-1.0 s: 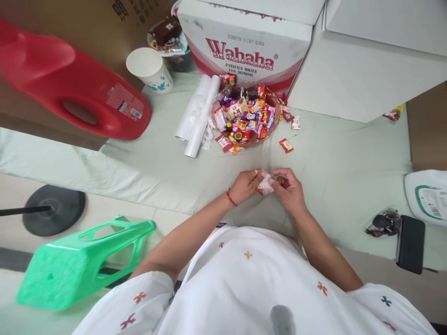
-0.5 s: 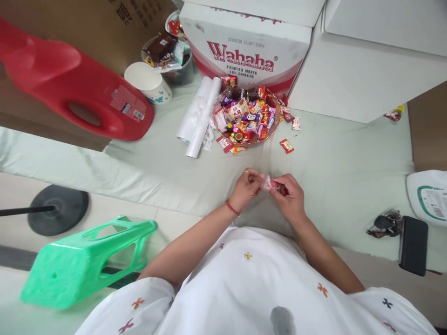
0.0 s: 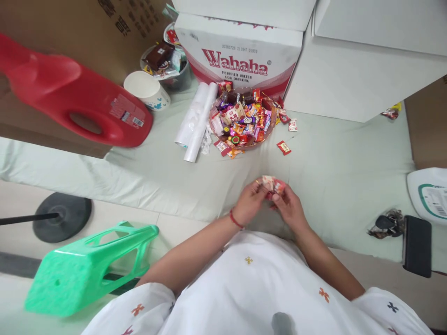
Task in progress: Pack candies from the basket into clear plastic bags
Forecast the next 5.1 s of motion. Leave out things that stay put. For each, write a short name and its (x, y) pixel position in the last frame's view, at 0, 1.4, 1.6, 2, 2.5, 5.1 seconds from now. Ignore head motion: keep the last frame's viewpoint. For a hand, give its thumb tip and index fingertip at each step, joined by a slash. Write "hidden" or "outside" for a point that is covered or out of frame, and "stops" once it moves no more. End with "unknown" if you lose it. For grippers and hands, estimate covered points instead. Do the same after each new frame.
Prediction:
small plastic-wrapped candy packet: (272, 185) (396, 130) stops
white paper cup with blue print: (147, 90) (147, 90) (147, 90) (145, 100) (153, 113) (147, 106)
clear plastic bowl: (166, 67) (162, 58) (163, 61) (166, 74) (180, 89) (247, 192)
left hand: (272, 182)/(274, 185) (187, 86)/(183, 84) (179, 82)/(181, 86) (181, 94)/(179, 95) (195, 116)/(195, 116) (150, 114)/(156, 121)
right hand: (273, 195)/(272, 181) (311, 177)/(308, 178) (311, 177)/(308, 178) (312, 176)/(308, 177) (312, 176)/(309, 176) (274, 209)/(259, 212)

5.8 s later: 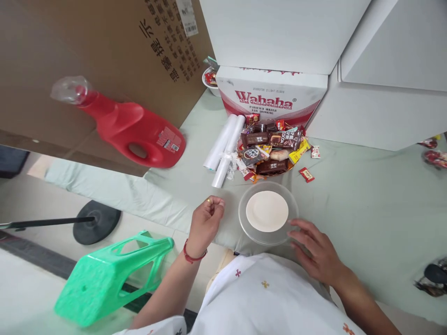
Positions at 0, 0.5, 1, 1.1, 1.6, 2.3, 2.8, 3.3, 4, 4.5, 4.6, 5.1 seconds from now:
white disposable bowl: (210, 79) (210, 79) (210, 79) (210, 76) (207, 83) (203, 122) (202, 124) (221, 105) (266, 100) (331, 223) (327, 227) (342, 217)
left hand: (225, 205)/(224, 206) (187, 151)/(192, 150) (201, 103)/(201, 90) (202, 100)/(202, 87) (206, 97)/(206, 93) (209, 142)/(209, 134) (204, 140)/(204, 139) (217, 134)/(217, 132) (257, 117)/(253, 120) (303, 248)/(328, 255) (298, 253)/(327, 261) (247, 209)/(243, 217)
right hand: (299, 242)/(289, 235) (318, 217)/(316, 214) (318, 217)/(316, 215) (317, 217)/(315, 215) (317, 217)/(315, 215) (319, 218)/(313, 215) (319, 218)/(313, 215) (319, 218)/(312, 215) (321, 218)/(314, 215) (423, 238)/(358, 221) (378, 237)/(353, 224) (372, 233)/(375, 229)

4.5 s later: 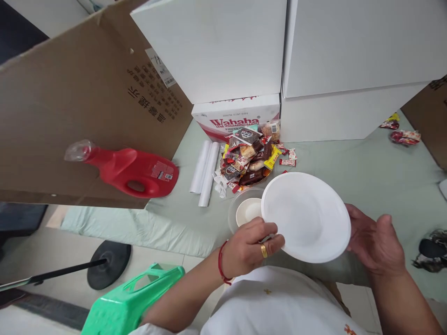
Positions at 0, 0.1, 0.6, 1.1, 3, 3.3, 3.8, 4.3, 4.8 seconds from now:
white paper cup with blue print: (249, 212) (249, 212) (253, 217) (295, 217) (190, 117) stops
clear plastic bowl: (244, 212) (244, 212) (256, 217) (294, 220) (191, 120) stops
white disposable bowl: (306, 217) (305, 221) (324, 209) (292, 222) (193, 123) stops
clear plastic film piece: (221, 191) (221, 191) (221, 191) (221, 191) (221, 191) (219, 193) (226, 209) (282, 211) (286, 201)
left hand: (271, 242)/(290, 244) (271, 248)/(293, 250) (236, 219)/(234, 227) (266, 216)/(259, 210) (203, 177)/(205, 175) (219, 200)/(221, 198) (228, 215)/(224, 212) (272, 216)/(277, 214) (272, 208)/(269, 209)
right hand: (380, 213)/(332, 210) (345, 220)/(330, 213) (349, 219)/(354, 215) (322, 220)/(318, 218) (318, 219)/(313, 217) (318, 219)/(313, 216) (320, 221)/(316, 218) (278, 215)/(278, 207) (303, 196)/(299, 198)

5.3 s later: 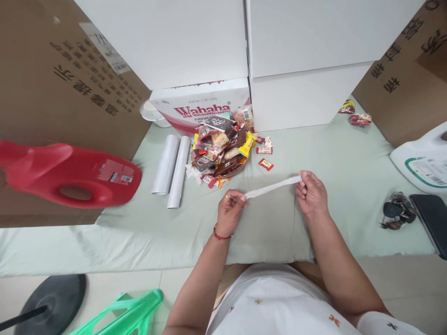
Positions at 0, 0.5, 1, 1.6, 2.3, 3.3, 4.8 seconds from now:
clear plastic film piece: (273, 186) (265, 212) (266, 198) (269, 200) (275, 200) (262, 192) (269, 188)
left hand: (245, 198)/(243, 199) (272, 194)/(274, 204) (266, 190)/(264, 197) (262, 186)/(258, 192) (264, 191)/(260, 196) (262, 188)/(259, 194) (251, 188)/(248, 195)
right hand: (302, 172)/(300, 175) (275, 175)/(276, 182) (265, 183)/(268, 190) (266, 183)/(271, 192) (266, 188)/(268, 189) (271, 180)/(275, 183) (281, 176)/(284, 180)

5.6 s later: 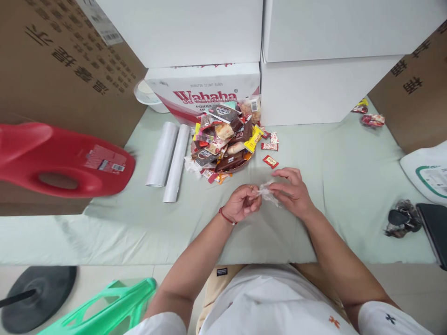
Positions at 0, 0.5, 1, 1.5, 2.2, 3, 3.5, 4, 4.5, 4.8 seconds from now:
clear plastic film piece: (267, 193) (267, 195) (271, 194) (267, 185) (273, 189) (271, 183) (264, 179) (277, 192) (274, 206) (277, 214)
left hand: (256, 193)/(249, 198) (253, 190)/(244, 197) (256, 196)/(249, 200) (258, 190)/(254, 195) (254, 191)/(245, 197) (259, 187)/(252, 192) (270, 186)/(264, 197) (269, 212)/(259, 217) (235, 216)/(229, 223) (236, 213)/(232, 217)
right hand: (271, 191)/(267, 189) (273, 198)/(271, 185) (287, 172)/(287, 179) (273, 182)/(273, 188) (280, 181)/(285, 188) (277, 180)/(277, 184) (276, 184)/(273, 187) (292, 193)/(292, 197) (313, 199)/(309, 199) (320, 209)/(314, 211)

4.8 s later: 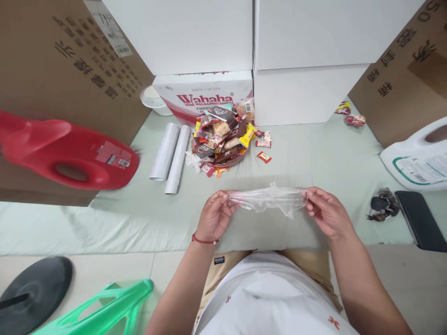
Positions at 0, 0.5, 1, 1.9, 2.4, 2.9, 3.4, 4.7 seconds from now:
clear plastic film piece: (268, 199) (260, 212) (266, 206) (267, 208) (265, 204) (265, 202) (263, 198) (259, 201)
left hand: (231, 196)/(228, 201) (245, 203)/(239, 209) (247, 202)/(252, 203) (266, 186)/(261, 199) (241, 183)/(240, 195) (233, 184)/(228, 180) (256, 218)/(250, 195) (256, 230)/(243, 195)
right hand: (305, 192)/(301, 196) (273, 210)/(268, 204) (274, 180)/(275, 186) (267, 183)/(262, 179) (286, 182)/(286, 188) (298, 175)/(299, 174) (285, 209)/(291, 220) (290, 218)/(295, 220)

